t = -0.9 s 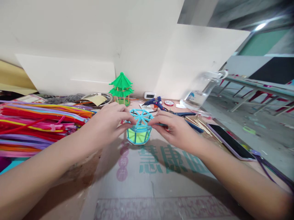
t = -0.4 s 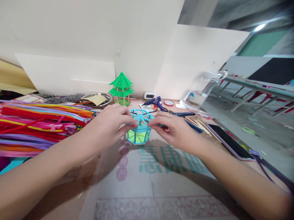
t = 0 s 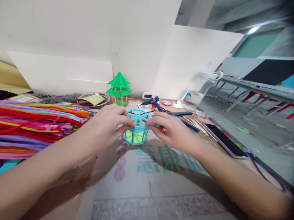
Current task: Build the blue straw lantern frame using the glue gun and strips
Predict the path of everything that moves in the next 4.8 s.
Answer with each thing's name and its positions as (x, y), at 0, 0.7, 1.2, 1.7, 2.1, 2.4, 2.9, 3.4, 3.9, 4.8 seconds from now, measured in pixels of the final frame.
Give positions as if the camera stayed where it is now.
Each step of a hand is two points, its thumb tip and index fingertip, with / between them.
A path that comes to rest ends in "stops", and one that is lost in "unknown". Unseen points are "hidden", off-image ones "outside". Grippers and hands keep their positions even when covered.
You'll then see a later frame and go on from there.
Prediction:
left hand: (129, 124)/(133, 128) (129, 125)/(133, 128) (130, 125)/(134, 128) (141, 130)/(148, 125) (140, 135)/(141, 124) (140, 134)/(135, 125) (140, 132)/(140, 112) (144, 136)/(150, 133) (150, 139)/(160, 135) (130, 103)/(126, 108)
right hand: (151, 126)/(147, 128) (150, 126)/(148, 129) (150, 127)/(148, 128) (153, 124)/(150, 126) (158, 125)/(156, 128) (156, 127)/(154, 131) (163, 123)/(160, 126) (156, 129)/(153, 131) (157, 125)/(155, 129) (174, 132)/(157, 121)

